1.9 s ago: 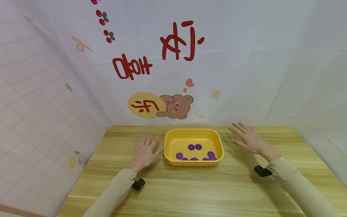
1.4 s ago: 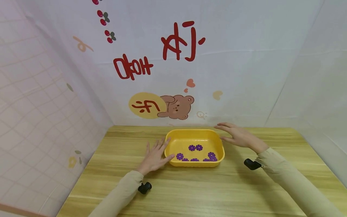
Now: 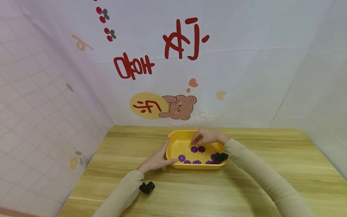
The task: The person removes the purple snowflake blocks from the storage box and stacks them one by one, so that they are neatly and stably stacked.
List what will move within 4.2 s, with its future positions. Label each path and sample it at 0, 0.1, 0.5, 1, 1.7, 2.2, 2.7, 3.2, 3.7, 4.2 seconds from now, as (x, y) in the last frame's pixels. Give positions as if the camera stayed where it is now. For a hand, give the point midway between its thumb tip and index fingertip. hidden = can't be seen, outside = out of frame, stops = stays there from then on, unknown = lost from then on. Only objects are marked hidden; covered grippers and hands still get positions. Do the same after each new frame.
purple snowflake block: (194, 149) (194, 149) (194, 149) (194, 150) (194, 150) (195, 150) (195, 148) (197, 141) (205, 140) (213, 137)
right hand: (194, 146) (194, 146) (195, 149) (194, 152) (194, 153) (194, 152) (194, 151) (196, 143) (204, 142) (213, 139)

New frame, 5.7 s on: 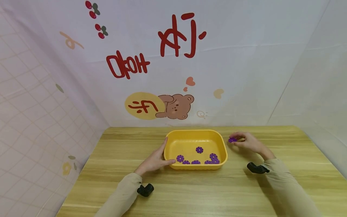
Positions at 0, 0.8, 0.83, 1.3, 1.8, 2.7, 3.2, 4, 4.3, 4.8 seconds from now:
right hand: (232, 141) (238, 141) (238, 141) (239, 140) (234, 136) (217, 132) (208, 133) (199, 141) (198, 144) (199, 149)

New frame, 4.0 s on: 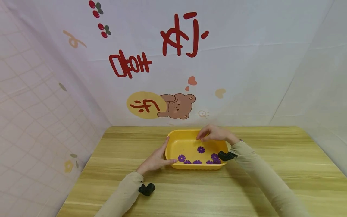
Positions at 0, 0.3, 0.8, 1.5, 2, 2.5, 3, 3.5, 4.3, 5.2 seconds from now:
right hand: (200, 141) (200, 144) (200, 148) (196, 152) stops

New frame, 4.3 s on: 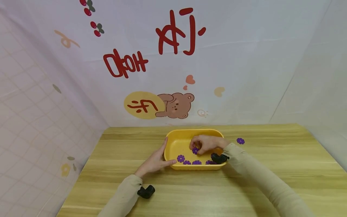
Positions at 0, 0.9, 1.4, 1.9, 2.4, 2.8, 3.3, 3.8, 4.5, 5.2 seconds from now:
purple snowflake block: (195, 151) (195, 149) (193, 145) (198, 142) (206, 139) (217, 137) (229, 136) (238, 138) (240, 140) (240, 140)
right hand: (195, 153) (195, 153) (193, 149) (197, 145) (206, 142) (217, 138) (230, 137) (238, 139) (241, 141) (241, 142)

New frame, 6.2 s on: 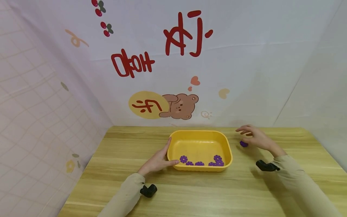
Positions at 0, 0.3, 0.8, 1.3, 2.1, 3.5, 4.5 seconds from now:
right hand: (240, 135) (232, 133) (220, 130) (211, 131) (194, 139) (184, 159) (183, 158)

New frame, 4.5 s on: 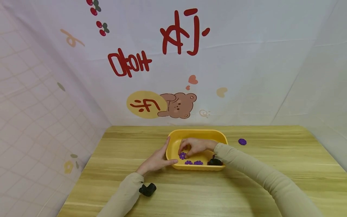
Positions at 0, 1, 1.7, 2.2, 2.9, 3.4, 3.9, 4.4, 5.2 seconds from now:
purple snowflake block: (183, 156) (181, 156) (181, 152) (182, 146) (192, 138) (207, 138) (217, 141) (227, 141) (239, 138)
right hand: (182, 157) (182, 157) (181, 155) (182, 148) (192, 140) (208, 140) (218, 143) (228, 143) (241, 139)

